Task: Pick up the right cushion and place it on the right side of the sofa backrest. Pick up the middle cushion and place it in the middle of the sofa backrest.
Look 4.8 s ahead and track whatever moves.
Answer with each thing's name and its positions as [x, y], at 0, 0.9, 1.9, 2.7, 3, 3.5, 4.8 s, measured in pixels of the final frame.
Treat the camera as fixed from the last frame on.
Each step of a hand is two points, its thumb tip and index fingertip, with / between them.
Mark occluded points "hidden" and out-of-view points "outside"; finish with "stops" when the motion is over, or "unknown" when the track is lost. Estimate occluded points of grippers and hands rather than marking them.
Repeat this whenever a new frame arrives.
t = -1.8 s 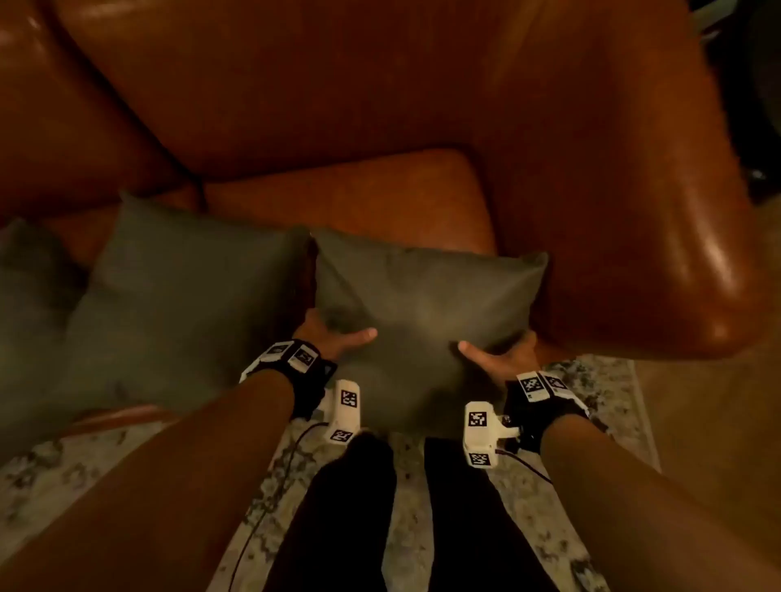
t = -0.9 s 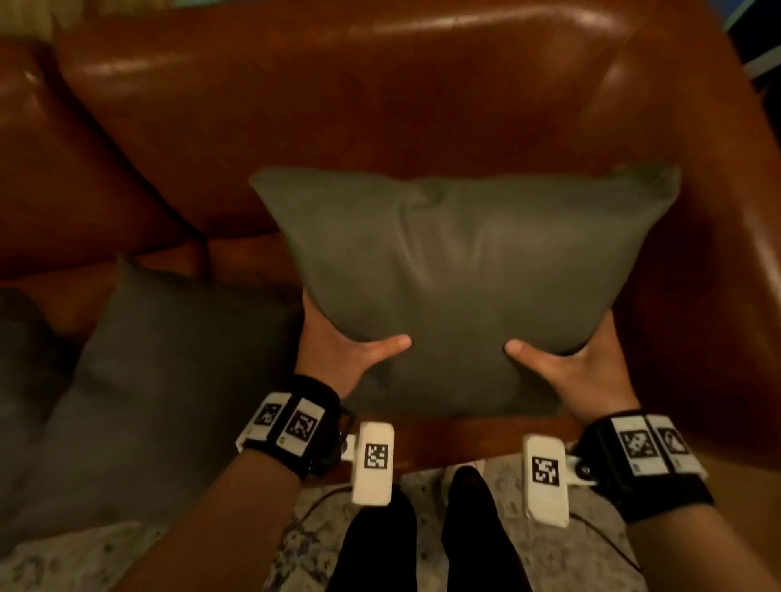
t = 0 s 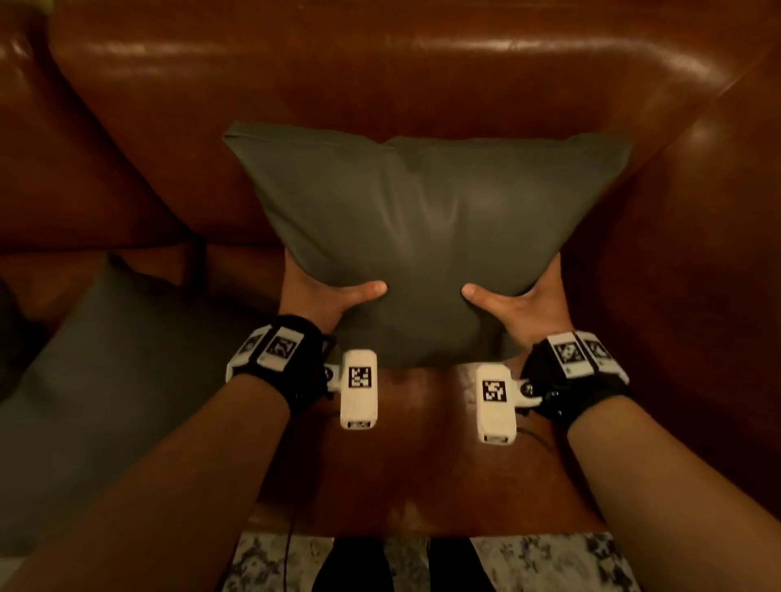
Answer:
gray square cushion: [425, 238] [412, 221] [414, 236] stops
gray square cushion: [110, 378] [110, 378] [110, 378] [123, 432] [117, 415] [145, 359] [155, 236]
left hand: [378, 290]/[314, 234] [362, 279]/[296, 226] [174, 439]/[177, 422] [20, 531]/[54, 517] [8, 478]/[37, 466] [42, 374]/outside [34, 295]/[15, 232]
right hand: [465, 295]/[523, 242] [437, 281]/[516, 219] [391, 398]/[388, 393] [134, 377]/[201, 332] [109, 353]/[199, 316] [173, 339]/[253, 327] [151, 296]/[256, 244]

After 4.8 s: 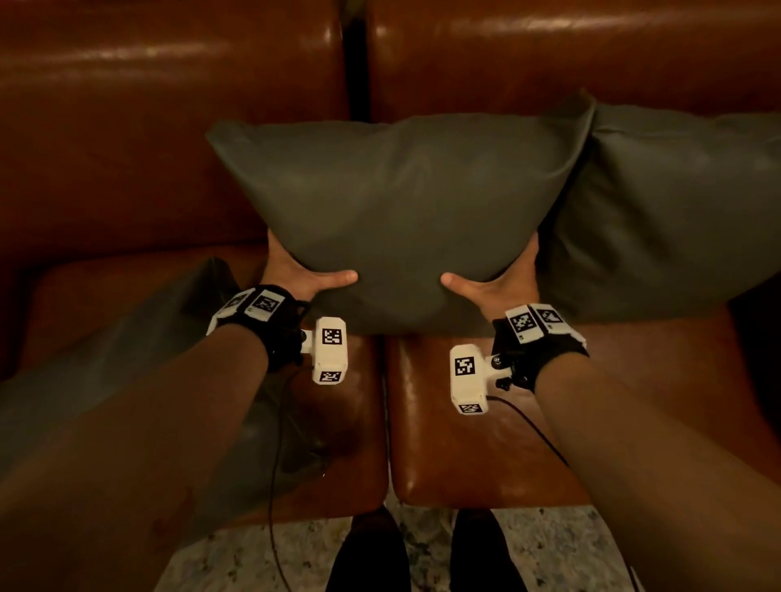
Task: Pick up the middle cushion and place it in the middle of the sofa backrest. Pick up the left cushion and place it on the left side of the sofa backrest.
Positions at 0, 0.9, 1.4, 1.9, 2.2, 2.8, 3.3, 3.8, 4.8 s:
gray square cushion: [146, 378] [146, 378] [146, 378] [146, 378] [133, 421] [132, 410] [69, 226] [127, 226] [103, 226]
left hand: [363, 277]/[289, 220] [358, 281]/[282, 219] [275, 319]/[264, 302] [102, 491]/[67, 488] [10, 494]/[16, 485] [33, 443]/[24, 417] outside [41, 314]/[1, 258] [2, 310]/outside
right hand: [441, 276]/[527, 222] [441, 277]/[518, 233] [422, 358]/[442, 349] [286, 445]/[297, 438] [164, 436]/[233, 387] [136, 413]/[205, 359] [125, 320]/[203, 245] [166, 307]/[241, 248] [137, 295]/[211, 257]

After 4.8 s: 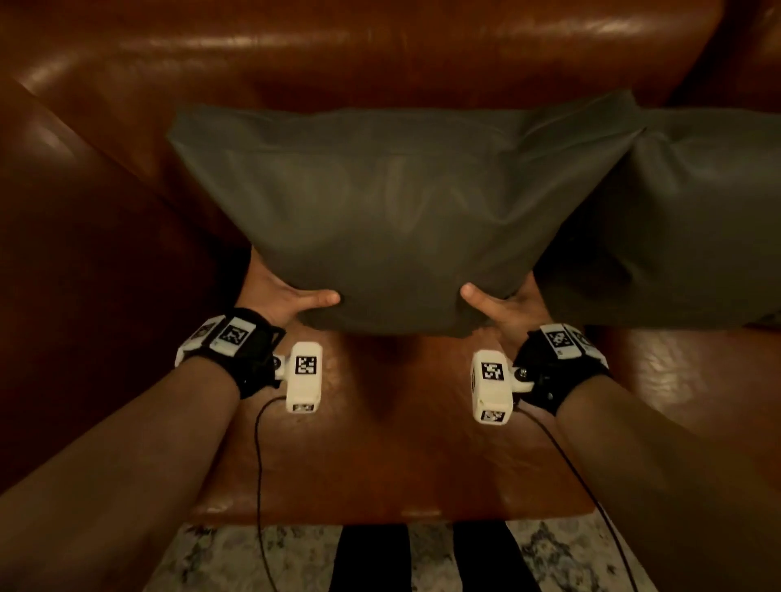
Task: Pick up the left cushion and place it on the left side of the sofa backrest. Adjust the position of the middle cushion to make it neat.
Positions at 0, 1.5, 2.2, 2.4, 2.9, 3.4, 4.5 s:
gray square cushion: [400, 214] [317, 221] [321, 205] [319, 217] [313, 232] stops
left hand: [346, 297]/[292, 235] [251, 279]/[203, 260] [256, 266]/[207, 228] [255, 269]/[196, 245] [274, 290]/[258, 303] [512, 364]/[506, 357] [716, 284]/[598, 229]
right hand: [457, 287]/[496, 250] [370, 270]/[433, 244] [371, 241]/[414, 226] [378, 255]/[421, 237] [407, 306]/[437, 295] [608, 372]/[604, 365] outside

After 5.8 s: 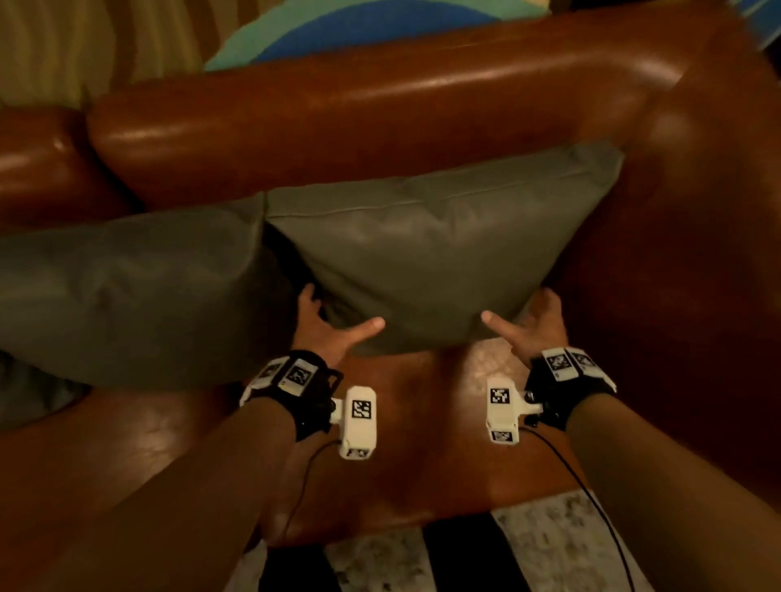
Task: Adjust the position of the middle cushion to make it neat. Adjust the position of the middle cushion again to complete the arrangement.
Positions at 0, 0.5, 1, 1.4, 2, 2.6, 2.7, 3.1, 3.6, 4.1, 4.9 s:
gray square cushion: [437, 250] [441, 244] [479, 234] [471, 234] [470, 228] [472, 227] [470, 223] [483, 235] [497, 243] stops
gray square cushion: [140, 299] [140, 299] [140, 299] [140, 299] [140, 299] [140, 299] [140, 299] [140, 299] [140, 299] [176, 293] [181, 298]
left hand: [378, 325]/[315, 287] [414, 296]/[351, 267] [455, 288]/[390, 250] [459, 282]/[412, 260] [461, 282]/[413, 270] [497, 268]/[390, 255] [485, 271]/[385, 260] [465, 297]/[391, 261] [198, 411]/[171, 381] [96, 372]/[40, 319] [110, 368]/[67, 328]
right hand: [483, 315]/[535, 285] [492, 287]/[520, 247] [525, 274]/[546, 251] [525, 281]/[563, 235] [546, 289]/[559, 251] [514, 266]/[585, 226] [509, 263]/[585, 223] [510, 287]/[583, 251] [283, 384]/[320, 344] [184, 346]/[285, 277] [210, 350]/[259, 292]

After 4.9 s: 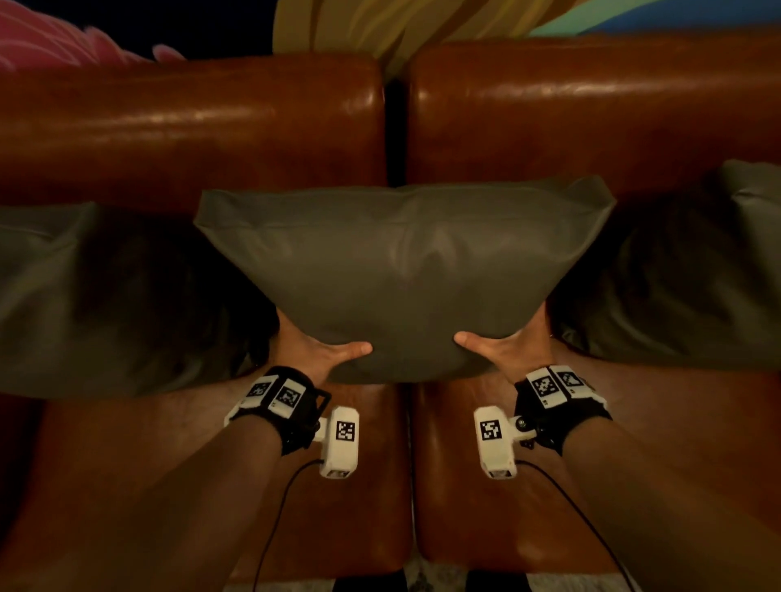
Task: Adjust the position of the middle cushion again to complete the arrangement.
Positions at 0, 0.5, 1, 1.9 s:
gray square cushion: [409, 278] [413, 270] [417, 270] [411, 262]
left hand: [375, 344]/[306, 291] [378, 332]/[309, 282] [380, 331]/[310, 282] [370, 317]/[319, 298]
right hand: [458, 340]/[507, 285] [463, 323]/[522, 270] [458, 323]/[504, 277] [450, 315]/[504, 282]

